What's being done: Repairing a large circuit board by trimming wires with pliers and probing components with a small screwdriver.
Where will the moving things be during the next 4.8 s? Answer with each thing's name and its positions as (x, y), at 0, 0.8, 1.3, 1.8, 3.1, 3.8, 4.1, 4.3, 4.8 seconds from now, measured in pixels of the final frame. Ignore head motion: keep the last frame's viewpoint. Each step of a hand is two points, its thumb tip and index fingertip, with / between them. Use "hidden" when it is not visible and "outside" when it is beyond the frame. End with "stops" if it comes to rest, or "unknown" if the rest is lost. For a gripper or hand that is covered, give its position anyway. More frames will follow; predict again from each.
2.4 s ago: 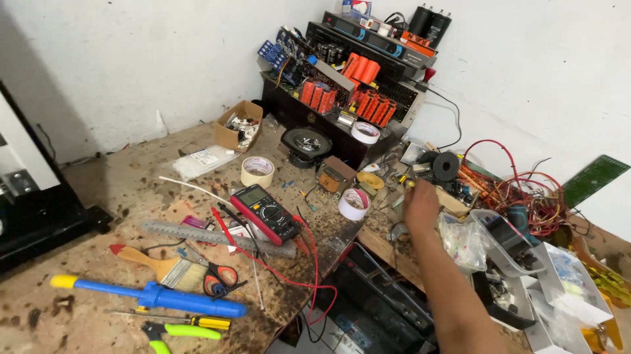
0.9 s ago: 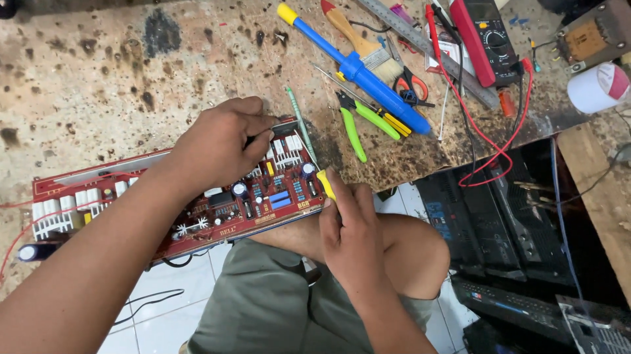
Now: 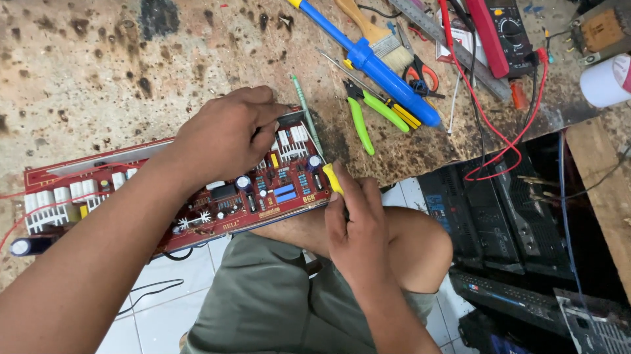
small yellow-handled screwdriver: (331, 176) (329, 173) (332, 175) (326, 167) (319, 159) (322, 162) stops
left hand: (274, 128)/(286, 116) (277, 128)/(287, 114) (276, 127)/(290, 113) (270, 129)/(294, 110) (262, 129)/(297, 122) (263, 131)/(298, 123) (262, 132)/(299, 124) (264, 130)/(300, 118) (266, 130)/(294, 111)
right hand: (337, 197)/(334, 166) (334, 193)/(332, 165) (335, 205)/(337, 168) (329, 194)/(331, 158) (328, 178)/(319, 147) (331, 172)/(318, 147) (330, 175)/(318, 147) (331, 177)/(321, 148) (330, 181)/(325, 154)

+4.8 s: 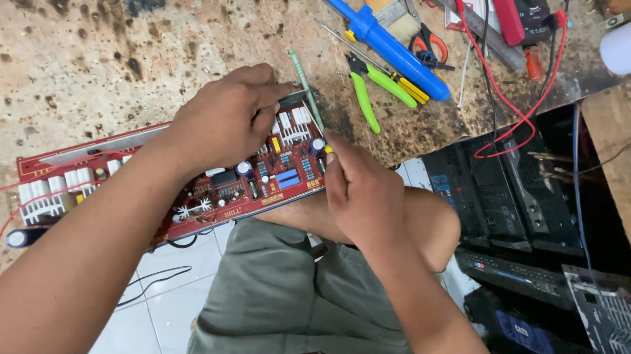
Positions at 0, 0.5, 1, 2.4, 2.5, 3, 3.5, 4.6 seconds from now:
small yellow-handled screwdriver: (327, 147) (331, 151) (330, 156) (348, 263) stops
left hand: (264, 111)/(293, 89) (267, 110)/(294, 95) (263, 112)/(297, 92) (259, 81)/(281, 77) (258, 83)/(281, 76) (260, 88)/(283, 77) (265, 90)/(286, 82) (273, 99)/(283, 85)
right hand: (334, 163)/(327, 134) (336, 163)/(340, 152) (334, 168)/(338, 159) (352, 275)/(354, 264) (351, 275)/(353, 263) (353, 272)/(356, 260) stops

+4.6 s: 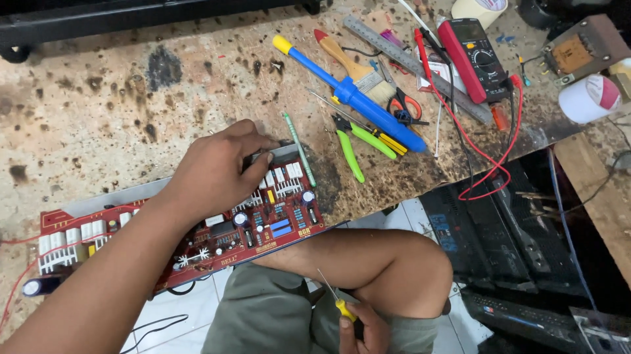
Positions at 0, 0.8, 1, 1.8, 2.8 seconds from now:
small yellow-handled screwdriver: (342, 307) (368, 236) (355, 184) (333, 205) (343, 250)
large red circuit board: (183, 224) (184, 228) (184, 231) (188, 214) (195, 196)
left hand: (266, 158)/(275, 145) (265, 154)/(271, 156) (265, 154)/(271, 158) (268, 150)/(272, 152) (271, 146)/(273, 151)
right hand: (346, 319)/(352, 306) (369, 253)/(377, 230) (361, 196)/(357, 178) (333, 211)/(337, 195) (385, 248)/(364, 253)

